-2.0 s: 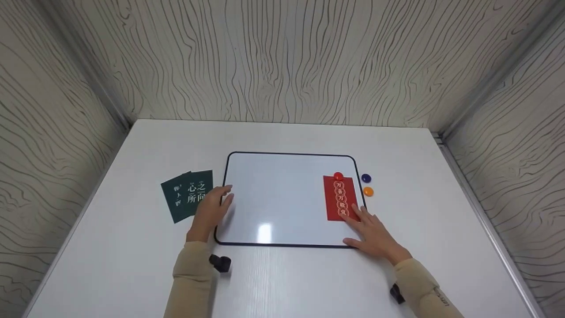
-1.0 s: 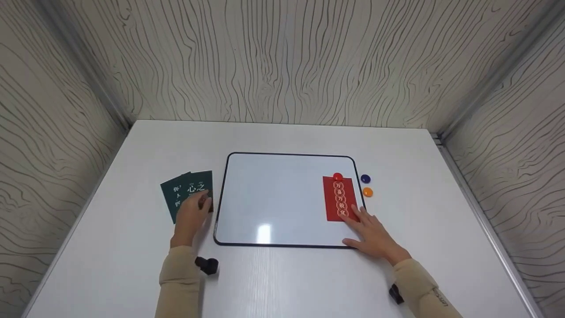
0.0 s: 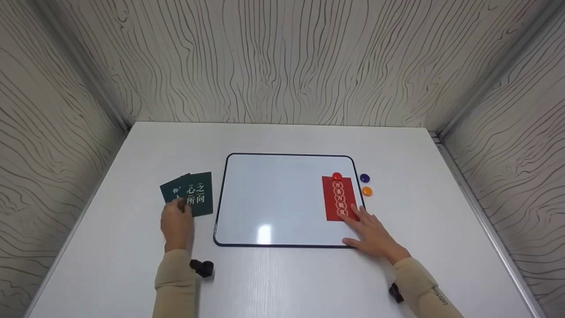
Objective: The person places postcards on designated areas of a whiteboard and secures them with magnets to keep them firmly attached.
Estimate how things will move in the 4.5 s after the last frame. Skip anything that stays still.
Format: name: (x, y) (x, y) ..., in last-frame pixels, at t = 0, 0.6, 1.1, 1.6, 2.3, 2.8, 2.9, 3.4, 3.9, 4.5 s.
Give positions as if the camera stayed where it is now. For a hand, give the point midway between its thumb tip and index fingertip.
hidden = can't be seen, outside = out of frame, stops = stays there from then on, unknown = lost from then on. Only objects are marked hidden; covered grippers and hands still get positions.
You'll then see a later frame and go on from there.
dark green postcard with large white characters 心之所向: (195, 194) (195, 194) (195, 194) (195, 195) (196, 195) (196, 194) (196, 194) (198, 192) (204, 191) (211, 191)
left hand: (192, 209) (191, 212) (191, 216) (191, 217) (188, 214) (189, 214) (189, 215) (191, 214) (197, 212) (205, 212)

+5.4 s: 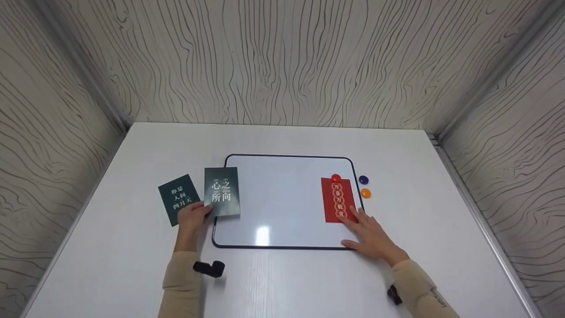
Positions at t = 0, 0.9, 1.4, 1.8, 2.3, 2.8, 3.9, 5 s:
dark green postcard with large white characters 心之所向: (222, 192) (233, 193) (241, 195) (246, 195) (252, 195) (259, 196) (273, 200) (285, 205)
left hand: (216, 213) (227, 214) (234, 214) (240, 215) (245, 215) (253, 215) (265, 218) (278, 223)

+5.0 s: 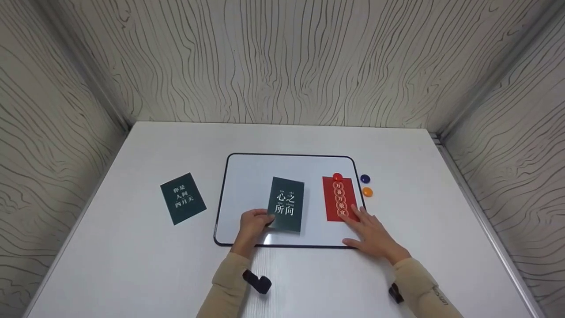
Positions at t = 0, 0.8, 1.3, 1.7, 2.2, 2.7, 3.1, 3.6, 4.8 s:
dark green postcard with large white characters 心之所向: (286, 204) (293, 207) (296, 210) (297, 211) (297, 211) (298, 212) stops
left hand: (279, 222) (286, 225) (289, 227) (290, 228) (289, 229) (291, 232) (294, 233) (294, 234) (300, 233)

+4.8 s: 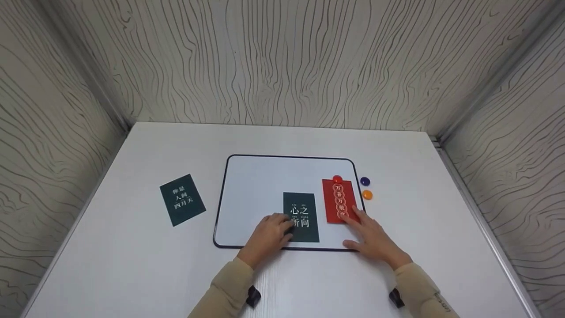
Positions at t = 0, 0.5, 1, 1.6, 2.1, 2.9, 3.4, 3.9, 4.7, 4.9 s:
right hand: (348, 236) (357, 224) (366, 218) (372, 211) (376, 206) stops

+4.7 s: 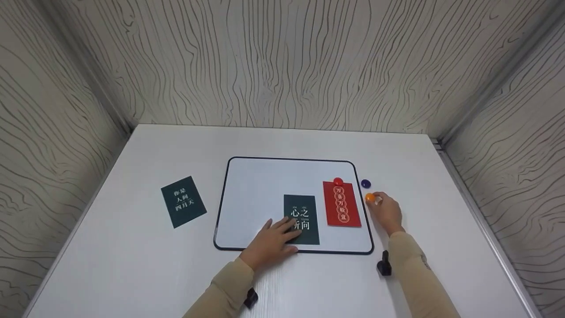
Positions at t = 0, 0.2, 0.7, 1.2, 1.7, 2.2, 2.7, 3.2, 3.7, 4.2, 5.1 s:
round orange magnet: (370, 198) (372, 197) (372, 195) (364, 192) (359, 192) (350, 193) (345, 193) (339, 192) (335, 191) (331, 191) (324, 192)
right hand: (377, 206) (378, 204) (379, 204) (371, 201) (365, 200) (357, 201) (351, 201) (345, 200) (342, 199) (338, 199) (330, 200)

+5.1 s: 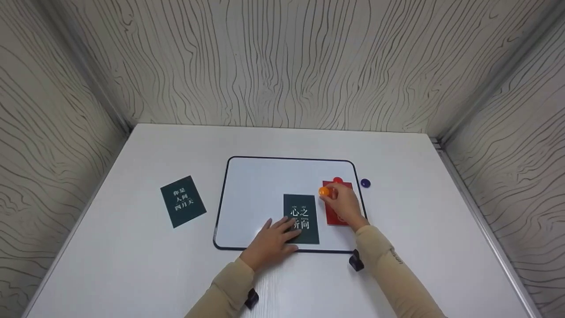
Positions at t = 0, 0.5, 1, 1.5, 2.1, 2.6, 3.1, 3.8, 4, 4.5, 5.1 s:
round orange magnet: (324, 192) (319, 192) (313, 193) (308, 193) (303, 193) (301, 195) stops
right hand: (330, 200) (325, 200) (319, 201) (314, 202) (310, 203) stops

